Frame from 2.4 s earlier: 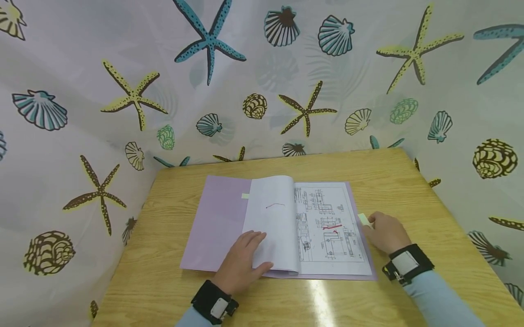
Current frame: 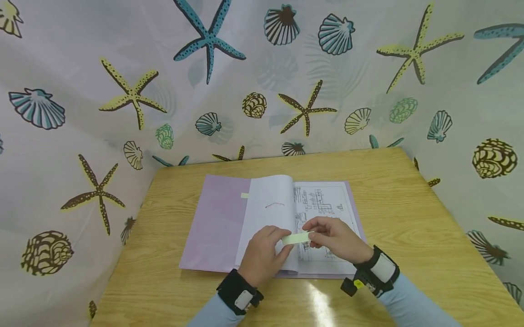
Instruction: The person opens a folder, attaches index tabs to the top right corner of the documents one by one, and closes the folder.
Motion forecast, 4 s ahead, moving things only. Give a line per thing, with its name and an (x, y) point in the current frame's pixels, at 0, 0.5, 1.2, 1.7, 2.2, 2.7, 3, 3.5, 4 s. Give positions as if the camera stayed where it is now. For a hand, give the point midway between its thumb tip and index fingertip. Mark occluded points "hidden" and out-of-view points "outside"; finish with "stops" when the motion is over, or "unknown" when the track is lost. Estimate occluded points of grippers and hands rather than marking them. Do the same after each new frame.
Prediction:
pale green index tab pad: (297, 238) (296, 240) (301, 240) (302, 238) (300, 236) (302, 234) (302, 232) (308, 224) (335, 212)
single pale green index tab: hidden (293, 240) (293, 242) (285, 233) (285, 235) (286, 233) (285, 232) (277, 231) (274, 232)
left hand: (293, 236) (297, 238) (298, 238) (288, 233) (284, 231) (284, 231) (283, 230) (277, 228) (273, 230)
right hand: (305, 229) (304, 231) (302, 233) (302, 231) (301, 229) (303, 228) (305, 226) (313, 220) (338, 204)

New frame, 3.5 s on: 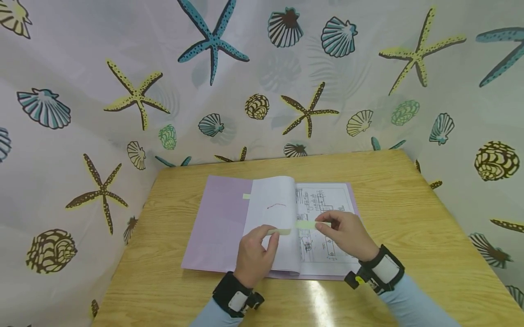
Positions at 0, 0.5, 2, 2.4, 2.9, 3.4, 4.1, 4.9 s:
pale green index tab pad: (310, 225) (336, 214) (375, 221) (371, 224) stops
single pale green index tab: (279, 232) (276, 233) (270, 234) (270, 235) (271, 235) (269, 236) (268, 236) (284, 237)
left hand: (279, 229) (275, 230) (269, 231) (270, 232) (270, 232) (269, 233) (268, 232) (281, 234)
right hand: (315, 221) (340, 205) (373, 220) (371, 227) (369, 231) (370, 233) (355, 214) (290, 233)

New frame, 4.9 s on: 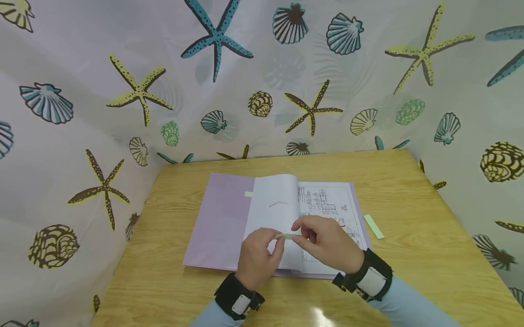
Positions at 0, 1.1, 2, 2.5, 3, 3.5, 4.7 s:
single pale green index tab: (287, 236) (284, 231) (302, 238) (331, 204) (351, 193) (350, 195) (345, 199)
left hand: (284, 233) (287, 235) (298, 234) (305, 241) (314, 260) (316, 266) (315, 264)
right hand: (293, 232) (287, 240) (295, 233) (330, 202) (349, 190) (347, 193) (342, 196)

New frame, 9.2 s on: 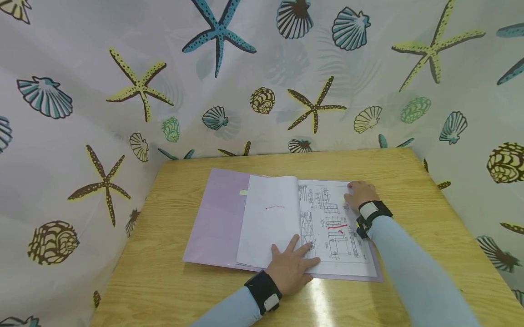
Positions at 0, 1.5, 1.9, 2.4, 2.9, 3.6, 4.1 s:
right hand: (345, 189) (344, 192) (345, 190) (341, 192) (340, 195) (339, 194) (336, 219)

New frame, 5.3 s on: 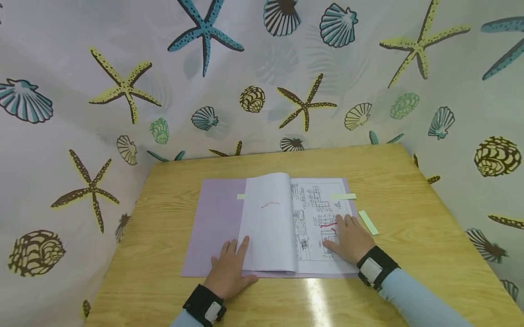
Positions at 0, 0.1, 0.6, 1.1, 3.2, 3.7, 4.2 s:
single pale green index tab: (344, 196) (344, 196) (344, 196) (341, 197) (329, 166) (321, 170) (244, 173)
technical drawing sheet with red mark: (325, 224) (325, 224) (324, 224) (324, 223) (316, 211) (303, 206) (267, 214)
right hand: (329, 226) (328, 226) (327, 226) (328, 224) (329, 233) (296, 229) (287, 226)

